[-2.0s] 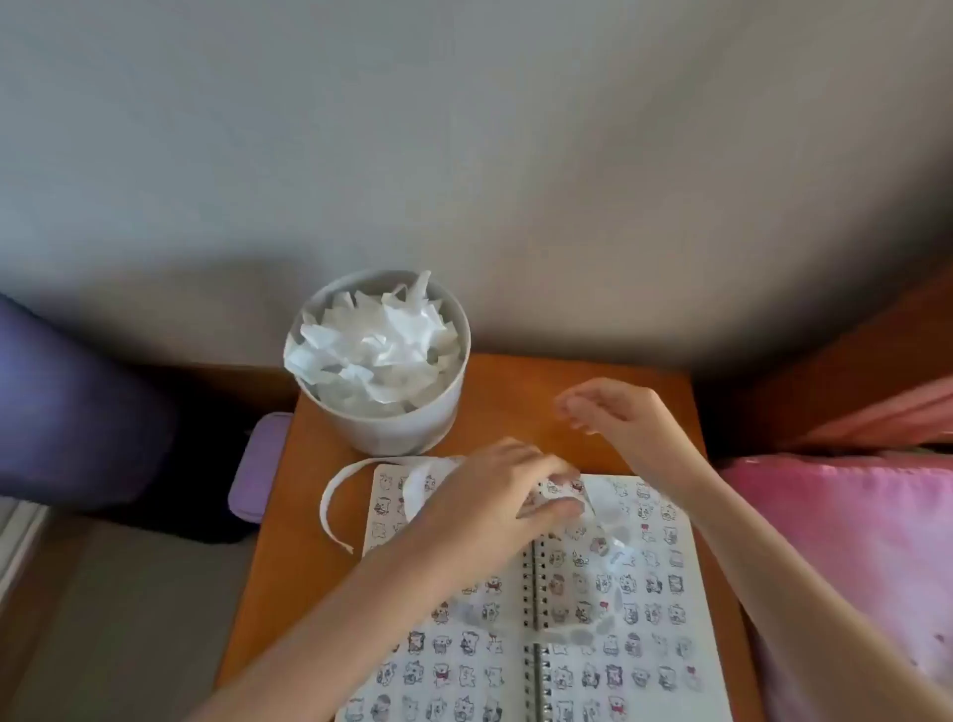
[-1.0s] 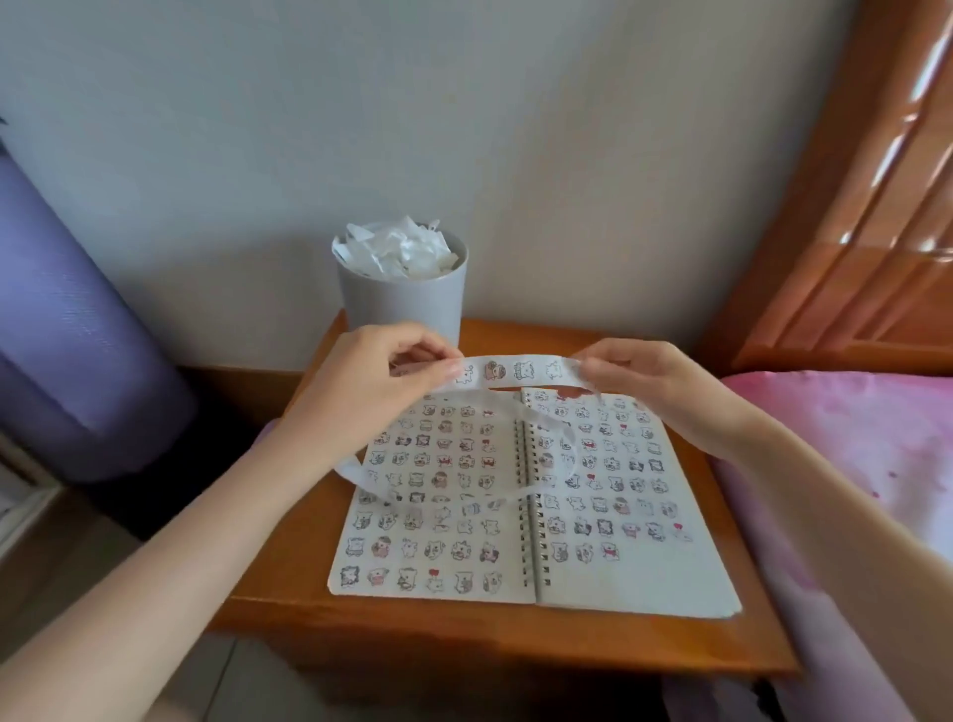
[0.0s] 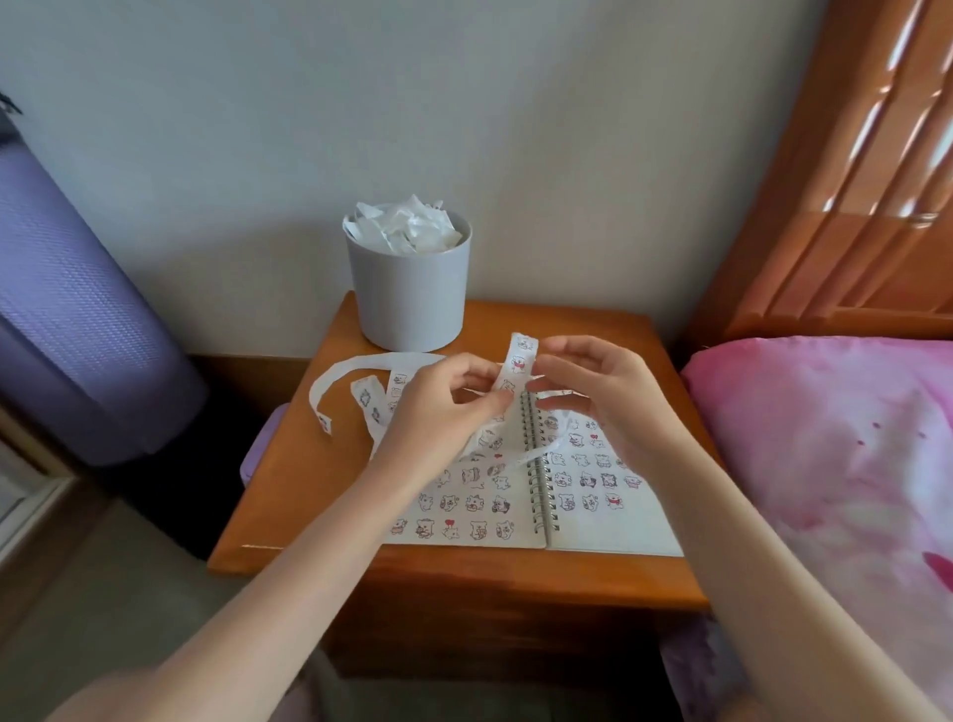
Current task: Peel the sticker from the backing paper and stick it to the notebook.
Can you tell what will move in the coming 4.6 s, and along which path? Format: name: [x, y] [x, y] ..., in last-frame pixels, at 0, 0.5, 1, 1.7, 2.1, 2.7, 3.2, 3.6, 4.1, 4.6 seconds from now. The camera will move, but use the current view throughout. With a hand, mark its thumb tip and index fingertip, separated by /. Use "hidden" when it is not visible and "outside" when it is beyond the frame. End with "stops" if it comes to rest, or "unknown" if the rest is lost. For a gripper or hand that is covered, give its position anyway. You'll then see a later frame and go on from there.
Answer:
long white sticker backing strip: [509, 380] [529, 404] [532, 412] [530, 415] [530, 415] [538, 416] [542, 413] [543, 386] [552, 401] [553, 403]
small cartoon sticker: [524, 344] [525, 357] [527, 365] [525, 365] [525, 372] [536, 373] [550, 379] [631, 456] [641, 488] [641, 496]
left hand: [517, 390]/[519, 377] [528, 371]/[528, 360] [532, 376]/[532, 367] [531, 378]/[534, 365] [530, 378]/[538, 369] [544, 387]/[540, 376] [538, 382]/[535, 379] [549, 400]/[546, 389] [558, 421]/[558, 414] [564, 420]/[560, 416]
right hand: [537, 364]/[536, 350] [534, 373]/[542, 364] [539, 365]/[545, 362] [536, 362]/[535, 360] [532, 369]/[535, 366] [543, 369]/[539, 374] [556, 376]/[550, 384] [632, 455]/[631, 451] [644, 487]/[641, 485] [640, 487]/[641, 489]

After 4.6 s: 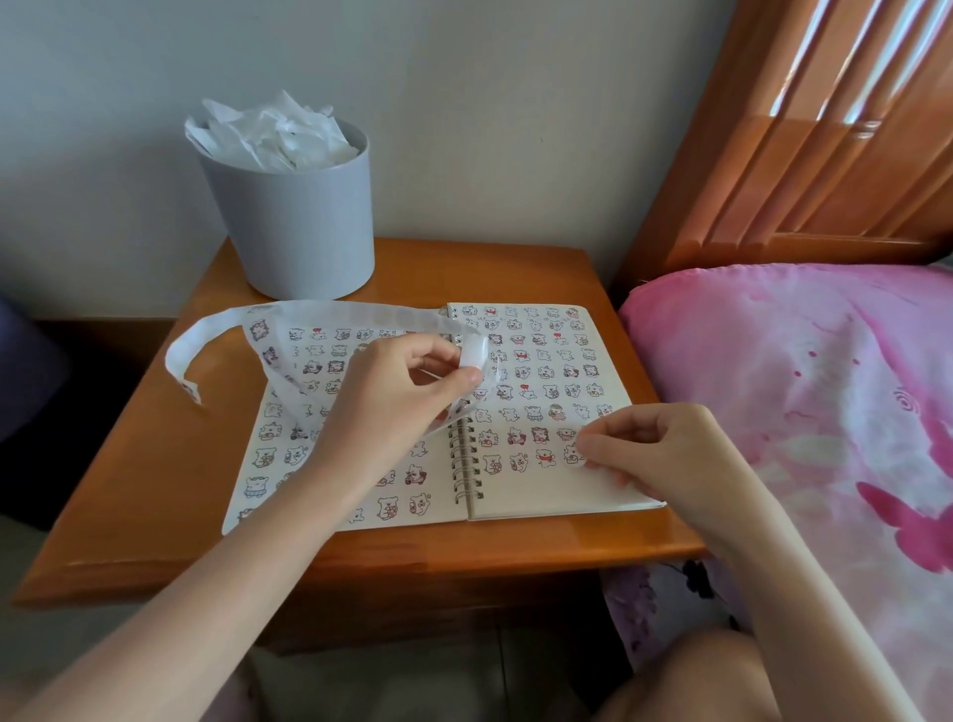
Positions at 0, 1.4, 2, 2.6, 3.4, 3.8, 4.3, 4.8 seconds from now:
long white sticker backing strip: [472, 351] [470, 348] [465, 322] [489, 335] [492, 346] [502, 357] [501, 357] [498, 366]
small cartoon sticker with red accent: hidden hidden [474, 379] [497, 393] [500, 370] [505, 383] [505, 387] [590, 423]
left hand: [485, 371]/[482, 366] [477, 364]/[477, 358] [475, 336]/[479, 337] [505, 354]/[507, 349] [495, 350]/[505, 356] [500, 358]/[517, 361] [503, 356]/[516, 367] [491, 352]/[500, 376]
right hand: [574, 440]/[575, 442] [566, 428]/[581, 430] [577, 433]/[581, 430] [505, 346]/[500, 337] [510, 366]/[509, 360] [515, 368]/[517, 355] [509, 378]/[512, 377] [593, 415]/[590, 419]

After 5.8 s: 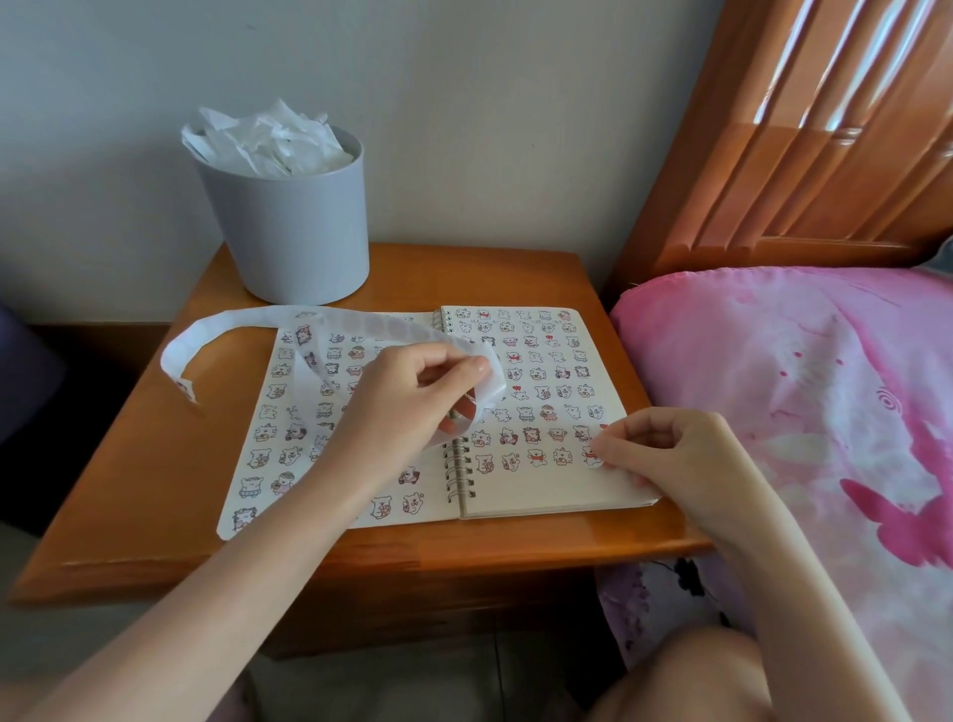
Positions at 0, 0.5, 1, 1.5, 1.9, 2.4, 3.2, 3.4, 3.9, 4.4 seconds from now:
long white sticker backing strip: [490, 372] [491, 373] [490, 372] [489, 371] [489, 368] [500, 362] [500, 353] [502, 353] [498, 369] [500, 376]
small cartoon sticker: hidden hidden hidden hidden [492, 399] [505, 392] [506, 397] [506, 401] [549, 405] [620, 446]
left hand: [487, 353]/[496, 366] [487, 354]/[496, 369] [483, 350]/[492, 369] [482, 349]/[491, 357] [478, 343]/[490, 348] [499, 349]/[506, 366] [503, 369]/[514, 377] [503, 371]/[514, 381] [495, 368]/[503, 381] [497, 379]/[503, 389]
right hand: [587, 440]/[591, 444] [582, 443]/[592, 443] [574, 436]/[599, 428] [600, 439]/[603, 433] [508, 395]/[520, 377] [512, 392]/[515, 380] [513, 396]/[515, 381] [514, 395]/[516, 387] [552, 402]/[560, 397] [625, 434]/[622, 441]

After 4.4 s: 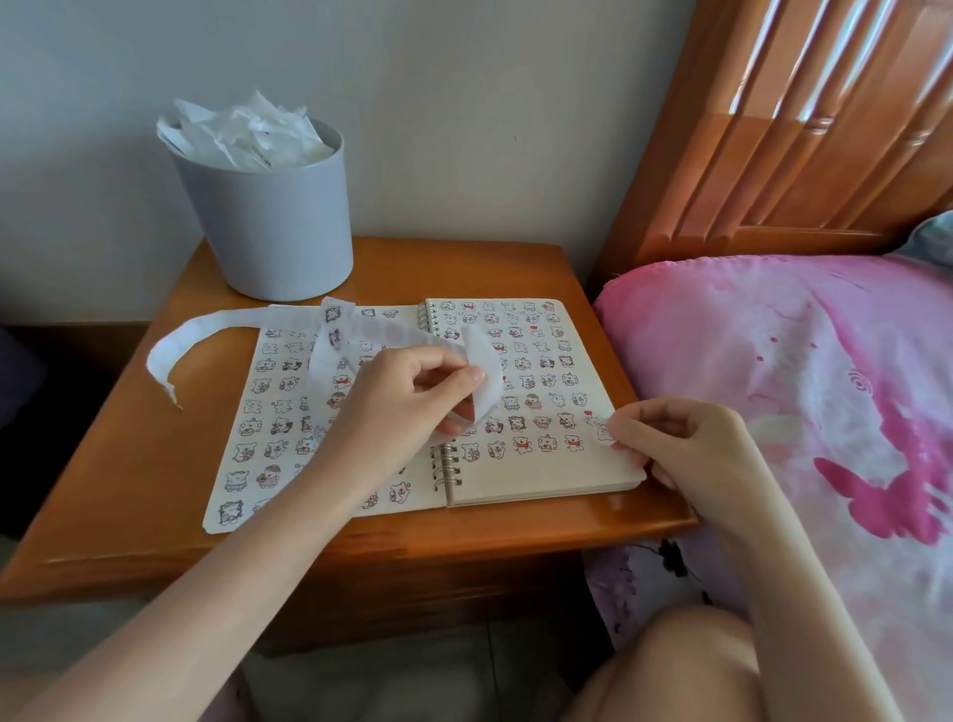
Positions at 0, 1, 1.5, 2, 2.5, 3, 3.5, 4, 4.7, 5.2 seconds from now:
long white sticker backing strip: [484, 365] [485, 365] [485, 366] [485, 364] [477, 365] [464, 342] [469, 361] stops
small cartoon sticker: hidden hidden hidden hidden hidden [469, 379] [473, 372] [472, 378] [482, 446] [478, 476]
left hand: [481, 369]/[488, 378] [481, 367]/[488, 376] [481, 368]/[487, 380] [479, 370]/[485, 380] [464, 347]/[476, 361] [449, 321]/[467, 332] [468, 352]/[478, 357] [472, 350]/[482, 357] [462, 357]/[469, 363] [461, 356]/[468, 363]
right hand: [608, 420]/[605, 426] [597, 428]/[599, 428] [596, 414]/[607, 413] [592, 431]/[605, 421] [557, 376]/[554, 372] [473, 372]/[485, 356] [482, 370]/[484, 353] [479, 370]/[483, 362] [483, 439]/[490, 440] [480, 462]/[482, 463]

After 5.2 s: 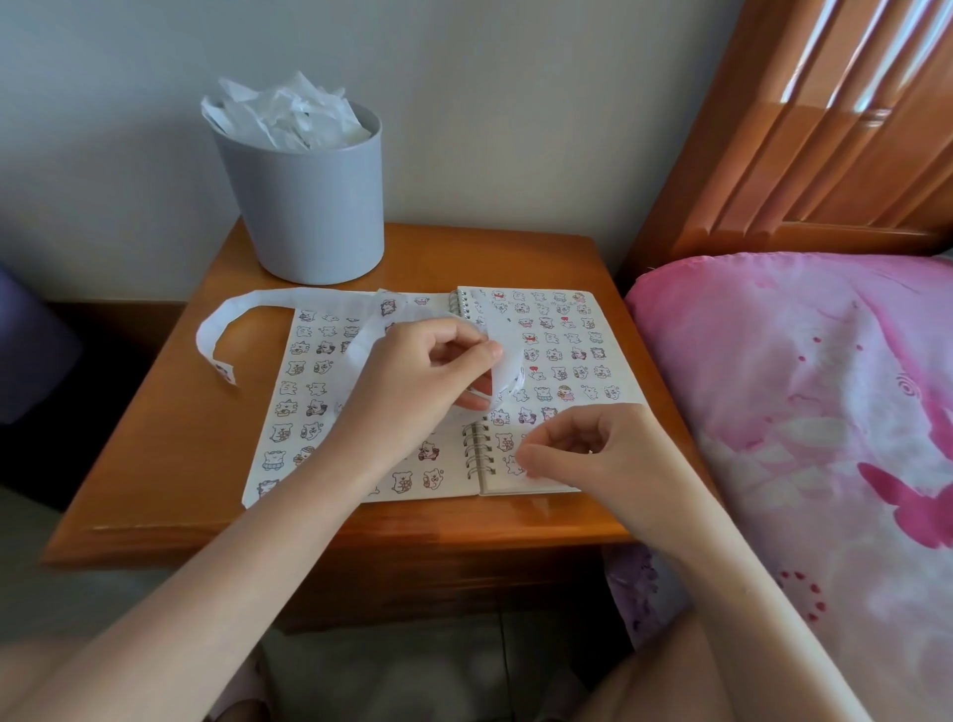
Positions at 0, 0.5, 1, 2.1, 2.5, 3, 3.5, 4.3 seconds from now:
small cartoon sticker: hidden hidden hidden [511, 389] [525, 380] [522, 387] [547, 405] [545, 462]
left hand: [497, 344]/[502, 352] [497, 343]/[502, 351] [502, 344]/[505, 354] [502, 331]/[512, 335] [519, 341]/[526, 354] [519, 357]/[532, 364] [509, 352]/[518, 361] [507, 351]/[516, 360]
right hand: [513, 451]/[515, 453] [508, 453]/[516, 456] [516, 453]/[533, 422] [518, 379]/[526, 364] [532, 375]/[535, 362] [529, 378]/[531, 368] [552, 401]/[557, 397] [537, 444]/[548, 448]

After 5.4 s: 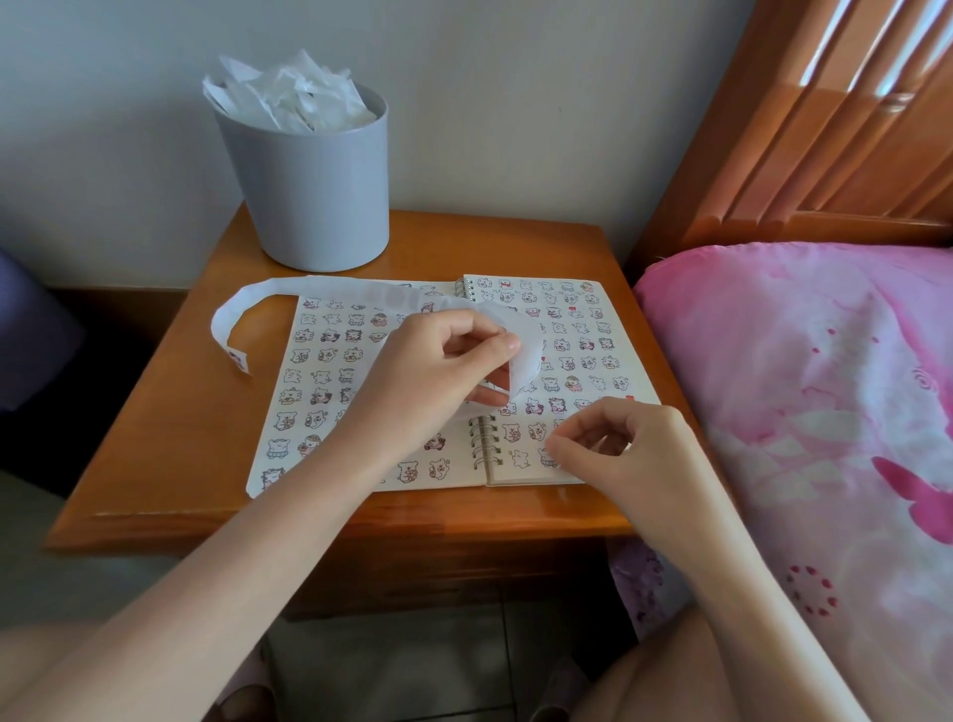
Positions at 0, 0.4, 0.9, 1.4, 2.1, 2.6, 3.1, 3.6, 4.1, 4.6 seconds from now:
small dark cartoon sticker: hidden hidden hidden hidden [539, 385] [541, 389] [538, 393] [572, 402] [580, 447] [579, 451]
left hand: [516, 339]/[522, 345] [514, 340]/[524, 349] [515, 337]/[524, 346] [508, 323]/[519, 337] [540, 365]/[542, 366] [541, 372]/[548, 372] [540, 366]/[545, 375] [525, 355]/[527, 369] stops
right hand: [540, 439]/[555, 444] [548, 441]/[565, 418] [541, 438]/[563, 423] [553, 387]/[558, 373] [547, 376]/[552, 363] [546, 381]/[549, 367] [543, 385]/[548, 382] [576, 399]/[583, 405] [581, 442]/[583, 437] [578, 440]/[580, 439]

